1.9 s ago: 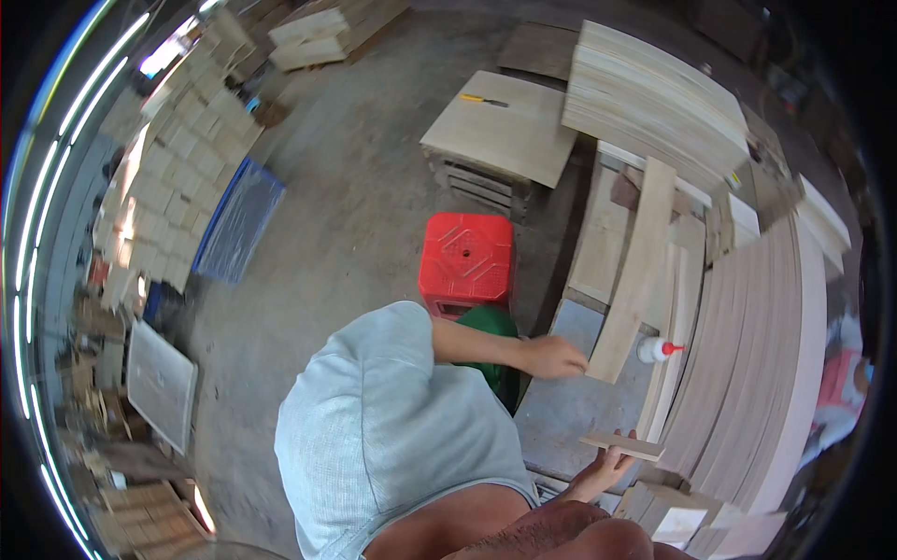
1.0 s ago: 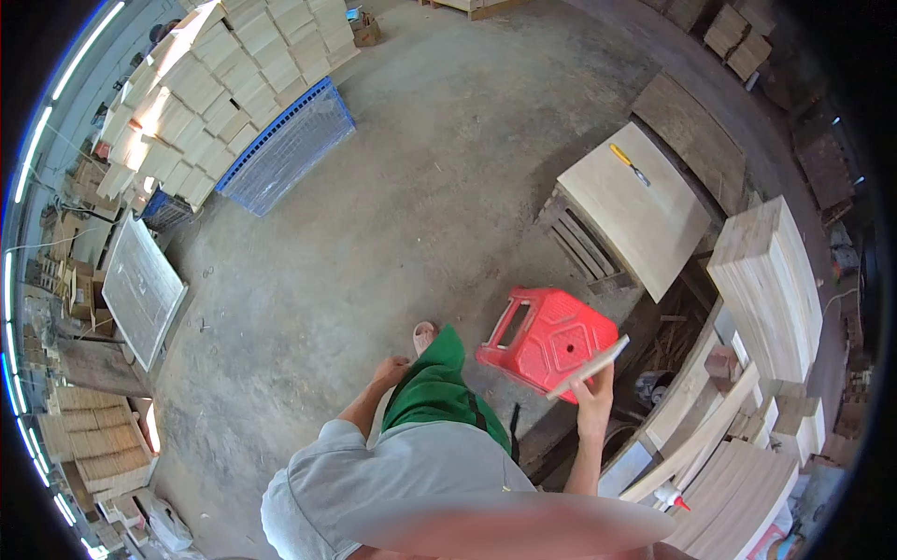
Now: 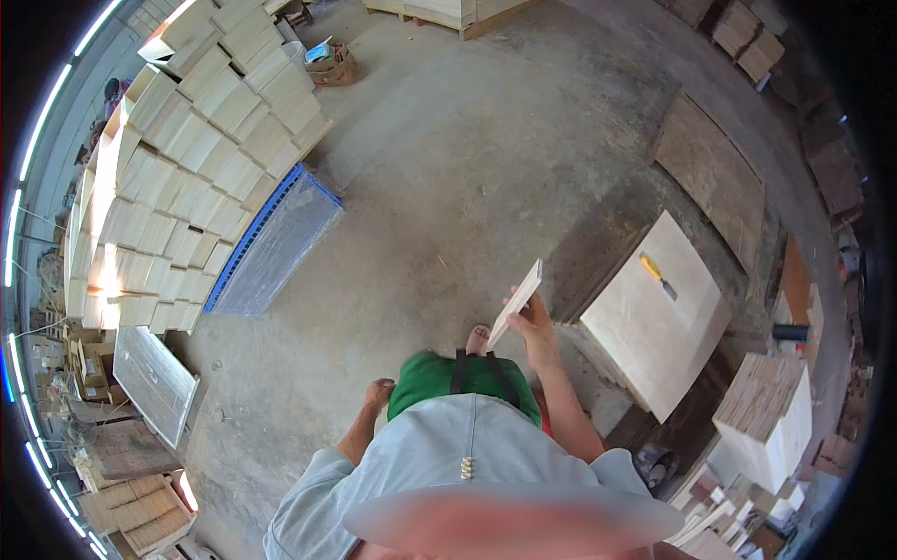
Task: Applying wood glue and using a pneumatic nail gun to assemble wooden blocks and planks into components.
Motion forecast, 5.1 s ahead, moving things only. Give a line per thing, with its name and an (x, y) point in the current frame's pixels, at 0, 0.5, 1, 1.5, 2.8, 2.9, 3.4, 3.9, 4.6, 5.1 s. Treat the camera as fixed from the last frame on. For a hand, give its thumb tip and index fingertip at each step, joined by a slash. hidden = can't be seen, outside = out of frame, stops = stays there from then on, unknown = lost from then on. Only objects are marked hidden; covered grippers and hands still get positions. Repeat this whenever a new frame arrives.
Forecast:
short wooden board: (516, 304) (536, 82) (537, 31) outside outside outside outside outside outside outside
left hand: (395, 387)/(394, 382) (403, 270)/(402, 272) (444, 80)/(442, 82) (447, 109)/(446, 116) outside outside outside outside outside outside
right hand: (510, 317)/(522, 286) (534, 84)/(539, 78) (531, 28)/(543, 30) outside outside outside outside outside outside outside

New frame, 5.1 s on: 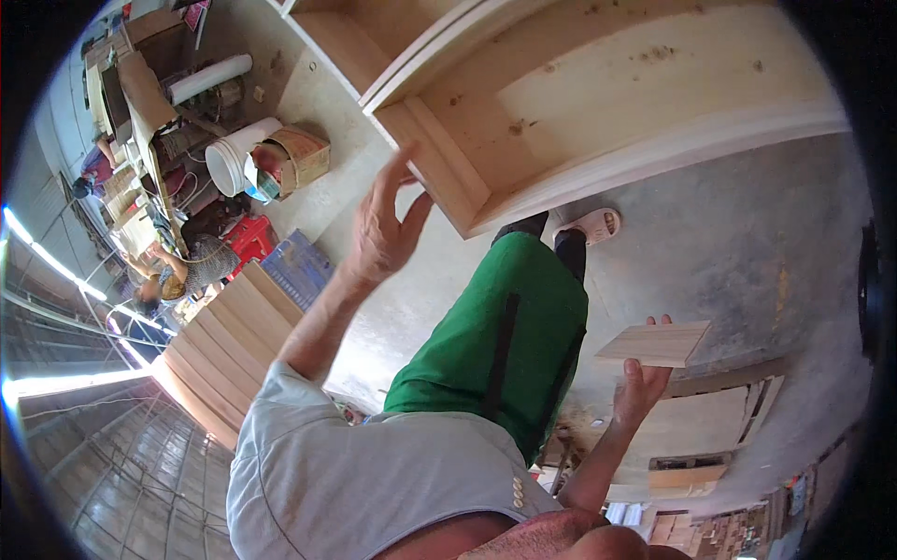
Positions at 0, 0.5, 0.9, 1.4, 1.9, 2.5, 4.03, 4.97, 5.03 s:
short wooden board: (655, 343) (634, 329) (545, 315) (542, 332) (526, 383) (580, 450) (382, 456) (400, 456) (401, 455)
left hand: (430, 197)/(410, 146) (548, 234)/(505, 185) (570, 242)/(528, 189) (556, 238)/(533, 194) (485, 250)/(488, 229) (536, 303)/(542, 293) (386, 460)/(386, 456) (402, 457)/(403, 454) (402, 457)/(405, 453)
right hand: (630, 359)/(676, 325) (601, 358)/(670, 291) (504, 350)/(587, 266) (498, 380)/(591, 268) (482, 446)/(566, 307) (547, 448)/(604, 450) (367, 393)/(368, 386) (394, 437)/(396, 433) (395, 438)/(398, 434)

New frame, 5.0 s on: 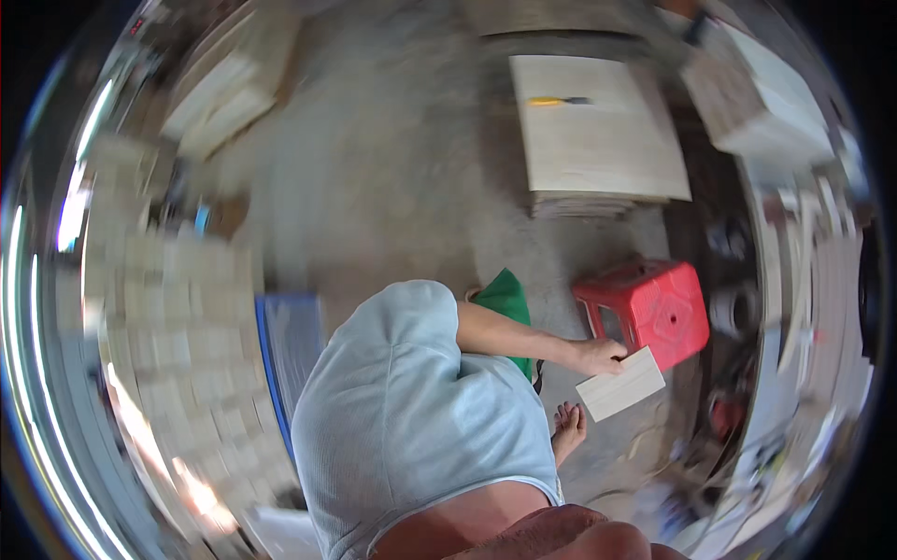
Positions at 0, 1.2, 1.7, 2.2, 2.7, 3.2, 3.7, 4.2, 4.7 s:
short wooden board: (621, 384) (629, 332) (603, 291) (612, 299) (611, 305) (631, 359) (688, 424) (733, 425) (759, 408)
left hand: (621, 374)/(615, 367) (621, 323)/(613, 321) (591, 283)/(587, 280) (601, 289)/(598, 287) (603, 295)/(605, 293) (631, 341)/(634, 341) (694, 405)/(692, 404) (739, 412)/(736, 415) (765, 395)/(759, 395)
right hand: (578, 410)/(577, 404) (654, 345)/(638, 334) (621, 300)/(611, 296) (631, 308)/(621, 304) (625, 324)/(617, 322) (636, 377)/(633, 367) (691, 443)/(691, 431) (738, 437)/(737, 423) (766, 421)/(765, 404)

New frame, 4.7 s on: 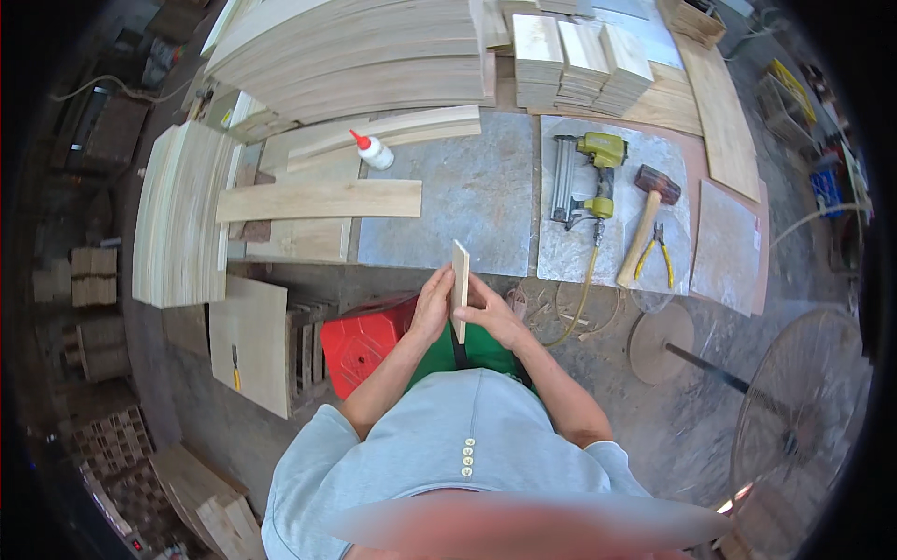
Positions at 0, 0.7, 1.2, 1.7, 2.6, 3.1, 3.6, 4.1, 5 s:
short wooden board: (460, 290) (479, 227) (475, 230) (472, 238) (480, 225) (487, 227) (493, 226) (496, 221) (494, 231)
left hand: (447, 272)/(460, 264) (428, 331)/(417, 322) (395, 278)/(387, 253) (379, 226)/(395, 186) (369, 222)/(388, 185) (362, 224)/(385, 186) (357, 217)/(382, 177) (358, 213)/(383, 174) (367, 203)/(386, 181)
right hand: (455, 313)/(461, 271) (472, 251)/(479, 216) (470, 252)/(473, 222) (468, 247)/(474, 229) (475, 238)/(482, 218) (473, 256)/(493, 214) (479, 260)/(500, 213) stops

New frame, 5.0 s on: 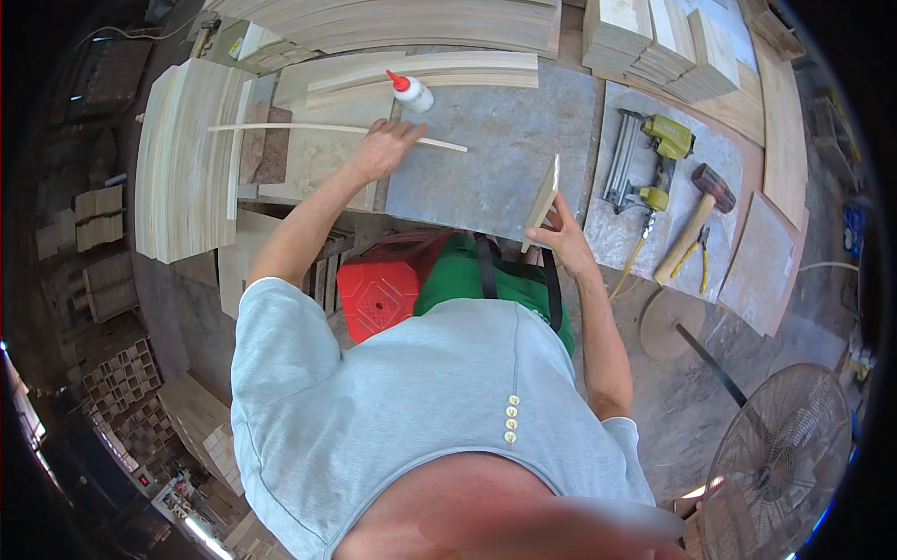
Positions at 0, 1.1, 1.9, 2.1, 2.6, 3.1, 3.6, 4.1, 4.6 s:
short wooden board: (542, 202) (575, 203) (571, 204) (578, 206) (609, 215) (563, 191) (518, 174) (502, 158) (494, 161)
long wooden plank: (339, 129) (423, 141) (431, 161) (432, 159) (432, 164) (359, 155) (353, 149) (364, 140) (371, 141)
left hand: (399, 148)/(423, 125) (486, 162)/(502, 144) (486, 196)/(485, 155) (479, 192)/(497, 150) (485, 188)/(520, 156) (424, 177)/(455, 139) (408, 167)/(440, 128) (394, 164)/(427, 122) (393, 172)/(424, 123)
right hand: (528, 234)/(548, 184) (554, 235)/(580, 191) (555, 236)/(586, 181) (560, 238)/(592, 183) (586, 240)/(614, 192) (550, 223)/(572, 168) (514, 205)/(534, 153) (499, 191)/(521, 139) (492, 192)/(505, 139)

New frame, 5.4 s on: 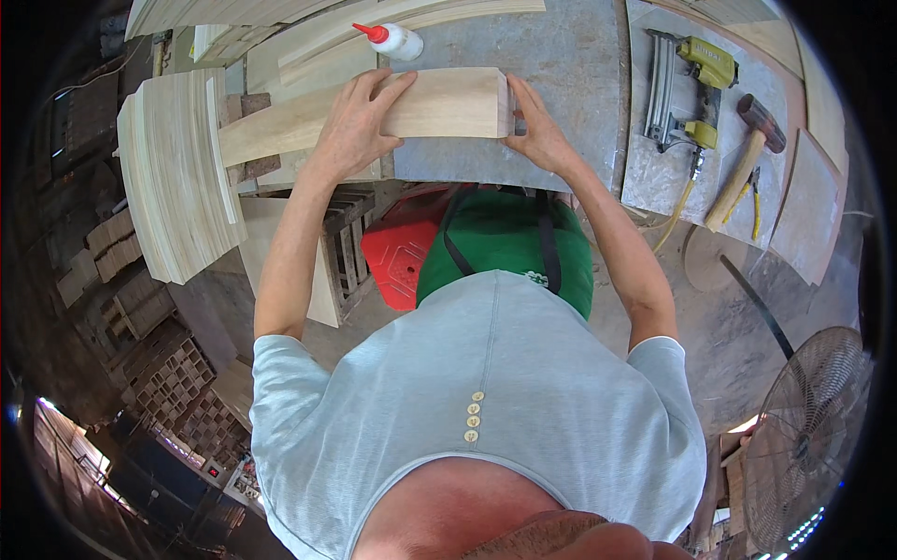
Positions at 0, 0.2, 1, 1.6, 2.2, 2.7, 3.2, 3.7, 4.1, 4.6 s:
short wooden board: (505, 105) (504, 103) (505, 114) (505, 114) (505, 114) (505, 114) (505, 114) (505, 114) (505, 114) (518, 124)
long wooden plank: (357, 109) (356, 108) (341, 116) (341, 116) (341, 116) (341, 116) (341, 116) (341, 116) (341, 116) (331, 114)
red plastic stool: (399, 256) (399, 256) (399, 256) (399, 256) (397, 278) (393, 282) (413, 276) (413, 276) (413, 276) hidden
left hand: (393, 135)/(415, 74) (392, 136)/(412, 73) (410, 221)/(396, 200) (501, 356)/(503, 349) (536, 396)/(535, 396) (549, 394)/(549, 396) (544, 376)/(544, 379) (513, 326)/(510, 323) (462, 285)/(453, 273) (453, 155)/(468, 100)
right hand: (506, 136)/(510, 75) (504, 136)/(509, 73) (576, 209)/(578, 191) (615, 304)/(616, 298) (446, 235)/(456, 216) (468, 212)/(464, 229) (516, 225)/(521, 221) (600, 251)/(603, 240) (548, 171)/(561, 109) (512, 144)/(537, 70)

